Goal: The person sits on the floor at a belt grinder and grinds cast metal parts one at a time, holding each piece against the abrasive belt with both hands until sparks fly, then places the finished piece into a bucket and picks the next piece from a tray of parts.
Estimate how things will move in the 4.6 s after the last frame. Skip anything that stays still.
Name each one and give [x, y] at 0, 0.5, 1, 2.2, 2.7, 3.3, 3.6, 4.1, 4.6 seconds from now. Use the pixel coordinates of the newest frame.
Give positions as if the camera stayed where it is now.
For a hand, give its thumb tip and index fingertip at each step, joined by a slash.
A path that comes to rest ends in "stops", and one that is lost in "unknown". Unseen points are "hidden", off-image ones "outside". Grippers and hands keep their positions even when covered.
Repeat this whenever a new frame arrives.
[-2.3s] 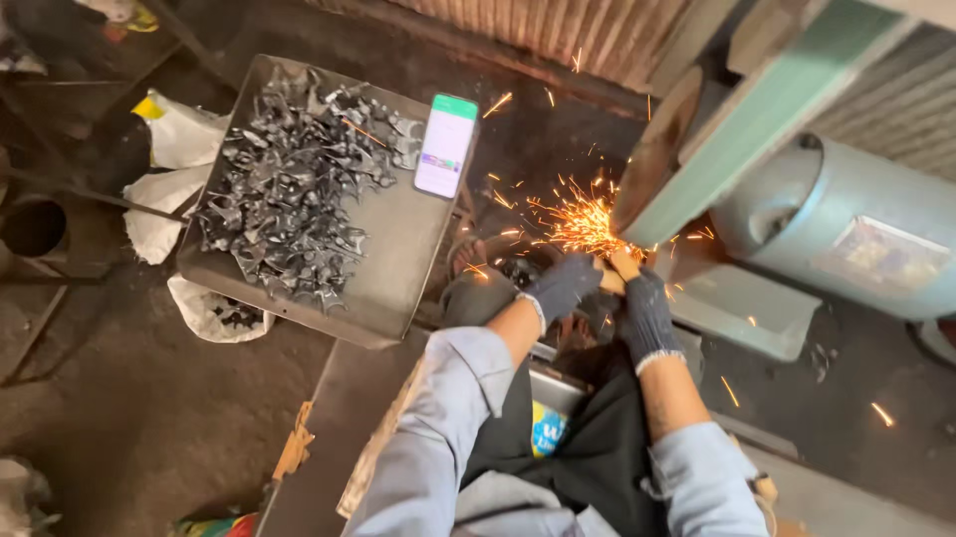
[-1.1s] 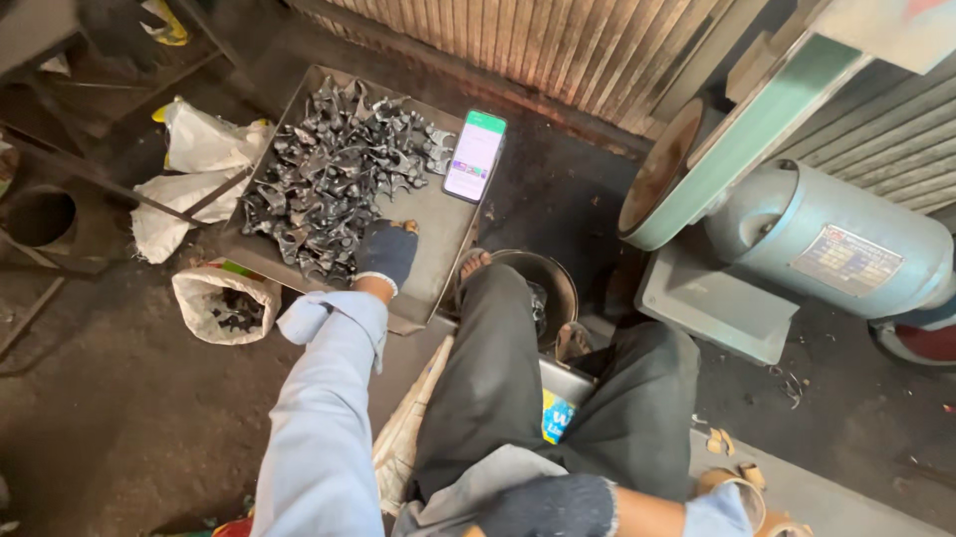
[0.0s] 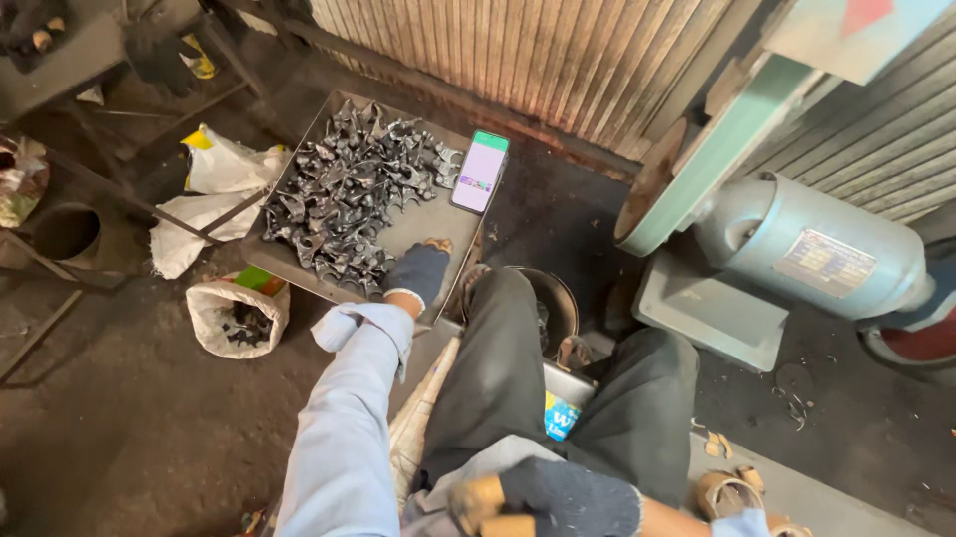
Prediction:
forked cast metal part: hidden [430, 261] [567, 311] [586, 337] [612, 299] [639, 281] [645, 275] [638, 296] [625, 282]
left hand: [443, 253]/[447, 244] [436, 272]/[432, 262] [561, 318]/[555, 299] [602, 362]/[588, 349] [606, 300]/[599, 306] [634, 287]/[633, 288] [641, 277]/[645, 280] [626, 312]/[623, 306] [612, 302]/[609, 293]
right hand: outside/[436, 488] [555, 379]/[549, 362] [582, 326]/[587, 309] [591, 346]/[577, 341] [611, 321]/[601, 305] [646, 289]/[633, 290] [650, 277]/[640, 278] [634, 295]/[641, 288] [630, 282]/[625, 289]

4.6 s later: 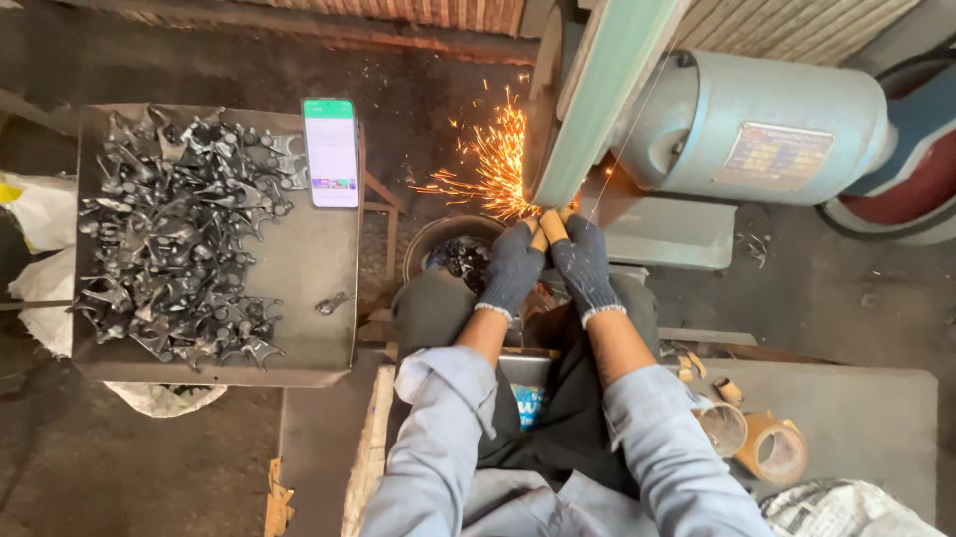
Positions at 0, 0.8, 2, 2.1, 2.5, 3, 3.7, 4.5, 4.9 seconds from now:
forked cast metal part: [544, 213] [519, 209] [535, 218] [536, 220] [540, 277] [536, 223] [534, 221] [571, 203] hidden
forked cast metal part: [330, 303] [330, 303] [330, 303] [330, 303] [330, 303] [330, 303] [330, 303] [330, 303] [322, 282]
left hand: [537, 240]/[532, 229] [517, 214]/[518, 206] [541, 229]/[551, 223] [539, 237]/[550, 228] [559, 308]/[538, 247] [545, 228]/[554, 227] [532, 259]/[528, 242] [578, 222]/[576, 218] [326, 291]/[324, 286]
right hand: [548, 216]/[546, 222] [532, 215]/[521, 218] [525, 234]/[524, 224] [531, 220]/[520, 225] [546, 275]/[521, 270] [525, 241]/[524, 233] [532, 238]/[522, 237] [588, 193]/[571, 201] [492, 314]/[489, 294]

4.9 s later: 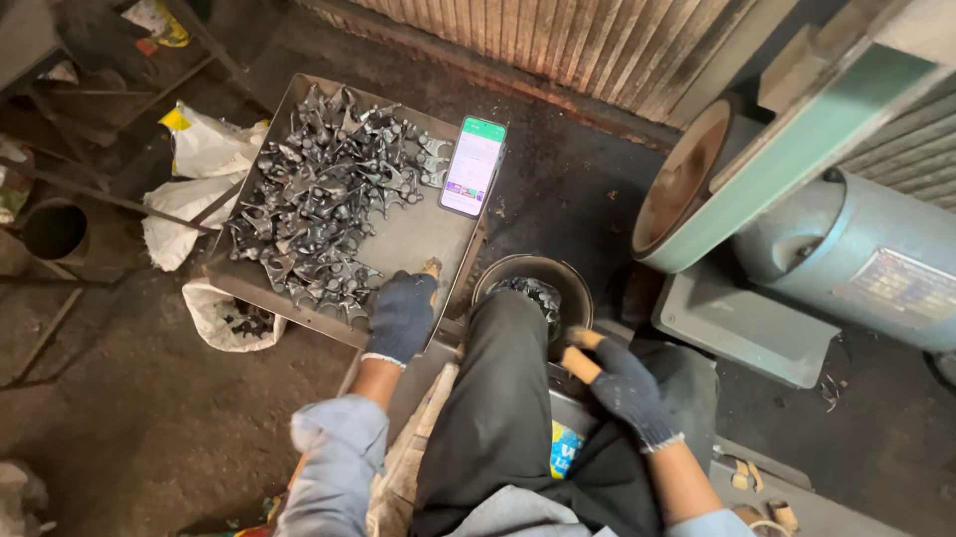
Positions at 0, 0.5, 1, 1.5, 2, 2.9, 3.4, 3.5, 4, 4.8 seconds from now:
forked cast metal part: [424, 277] [611, 345] [630, 276] [659, 277] [689, 289] [633, 280] [639, 284] [625, 272] [664, 294] [628, 282]
left hand: [425, 286]/[425, 282] [623, 374]/[617, 332] [631, 293]/[616, 289] [654, 278]/[651, 271] [677, 307]/[679, 295] [630, 302]/[620, 294] [629, 291]/[637, 287] [624, 282]/[626, 277] [656, 303]/[652, 297] [637, 303]/[649, 294]
right hand: [572, 357]/[571, 338] [627, 333]/[615, 323] [637, 292]/[621, 281] [670, 286]/[654, 287] [696, 296]/[697, 282] [648, 281]/[631, 281] [647, 289]/[636, 282] [638, 281]/[624, 278] [663, 313]/[659, 299] [630, 291]/[623, 280]

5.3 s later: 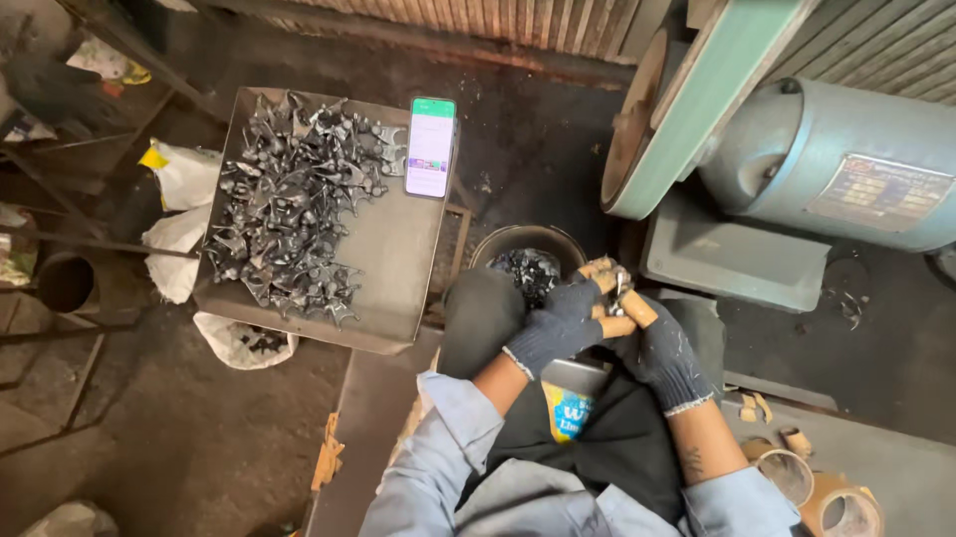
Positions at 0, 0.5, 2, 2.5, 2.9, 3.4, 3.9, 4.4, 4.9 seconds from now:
forked cast metal part: [617, 289] [617, 239] [653, 230] hidden hidden hidden hidden hidden hidden
forked cast metal part: hidden hidden hidden [360, 239] [449, 244] [597, 298] [608, 234] [628, 232] [649, 239]
left hand: [629, 319]/[619, 261] [616, 253]/[629, 248] [646, 249]/[645, 238] [378, 243]/[375, 243] [443, 250]/[447, 242] [598, 318]/[588, 278] [603, 248]/[593, 255] [610, 243]/[611, 238] [641, 255]/[646, 249]
right hand: [629, 288]/[605, 281] [607, 250]/[603, 240] [666, 227]/[660, 231] [547, 331]/[557, 296] [546, 322]/[550, 305] [621, 283]/[600, 282] [603, 256]/[593, 254] [631, 247]/[628, 241] [666, 242]/[674, 223]

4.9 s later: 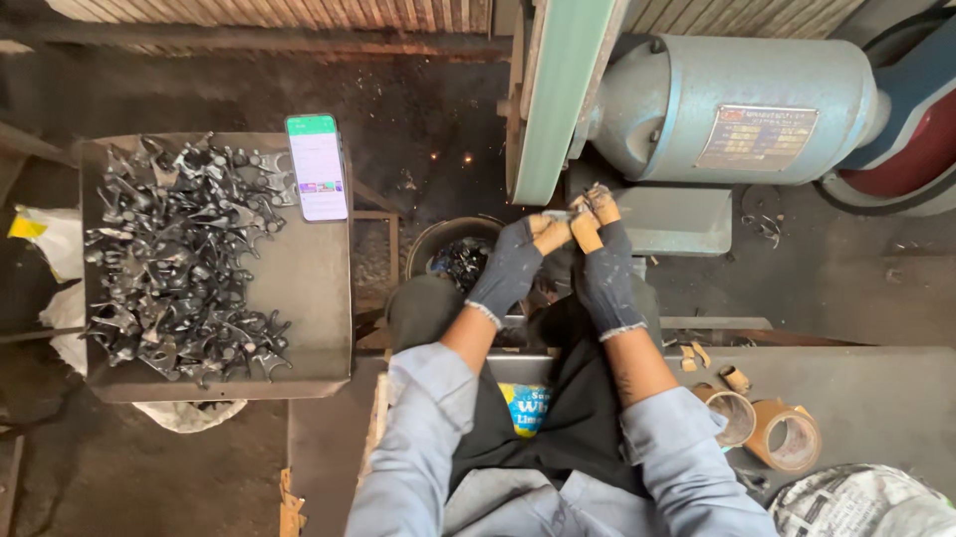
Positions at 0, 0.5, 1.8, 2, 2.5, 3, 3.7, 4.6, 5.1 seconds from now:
forked cast metal part: [562, 216] [517, 210] [530, 214] [549, 212] [540, 237] [537, 242] [532, 219] [523, 213] [555, 210]
left hand: [558, 234]/[563, 225] [514, 232]/[510, 221] [532, 221]/[526, 214] [546, 227]/[537, 221] [542, 265]/[548, 237] [531, 268]/[539, 237] [545, 239]/[551, 236] [532, 250]/[537, 241] [557, 224]/[564, 239]
right hand: [577, 218]/[581, 196] [519, 213]/[513, 219] [540, 216]/[525, 216] [561, 225]/[548, 214] [547, 264]/[529, 235] [526, 273]/[529, 227] [530, 244]/[527, 220] [523, 219]/[511, 223] [575, 200]/[566, 207]

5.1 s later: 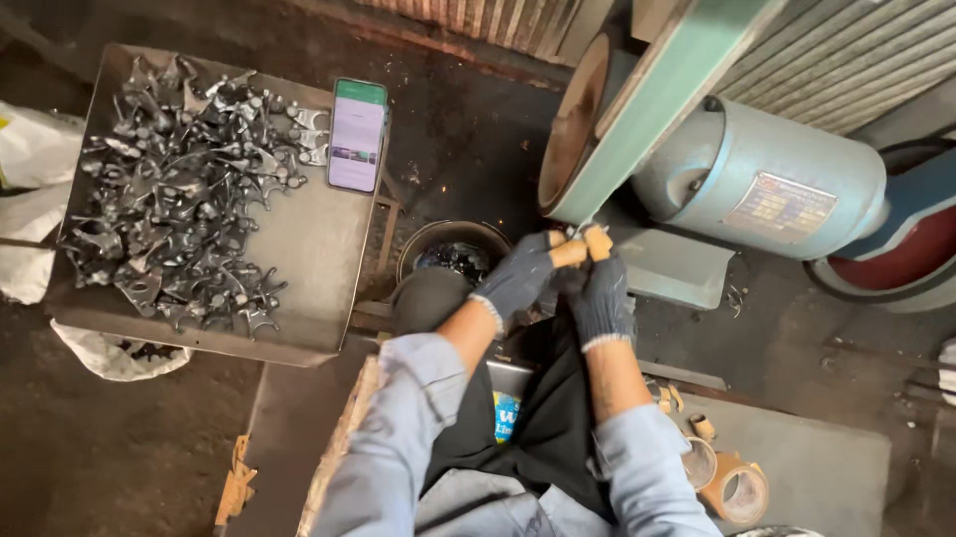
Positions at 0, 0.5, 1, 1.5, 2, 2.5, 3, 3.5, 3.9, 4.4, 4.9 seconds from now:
forked cast metal part: [575, 234] [523, 281] hidden hidden hidden hidden hidden hidden hidden hidden hidden
forked cast metal part: hidden hidden [280, 261] [451, 247] [530, 290] [535, 230] [557, 239] [564, 251] [543, 228] stops
left hand: [578, 248]/[579, 263] [359, 156]/[349, 149] [303, 268]/[301, 258] [431, 256]/[422, 245] [526, 302]/[528, 294] [537, 236]/[526, 243] [550, 246]/[543, 247] [565, 270]/[561, 258] [539, 248]/[535, 240] [541, 250]/[530, 239] [542, 238]/[547, 234]
right hand: [595, 230]/[584, 234] [540, 289]/[543, 273] [477, 333]/[482, 302] [497, 308]/[492, 287] [539, 301]/[532, 278] [526, 248]/[525, 235] [572, 241]/[554, 251] [579, 250]/[579, 237] [548, 235]/[537, 233] [558, 230]/[539, 228] [556, 235]/[543, 231]

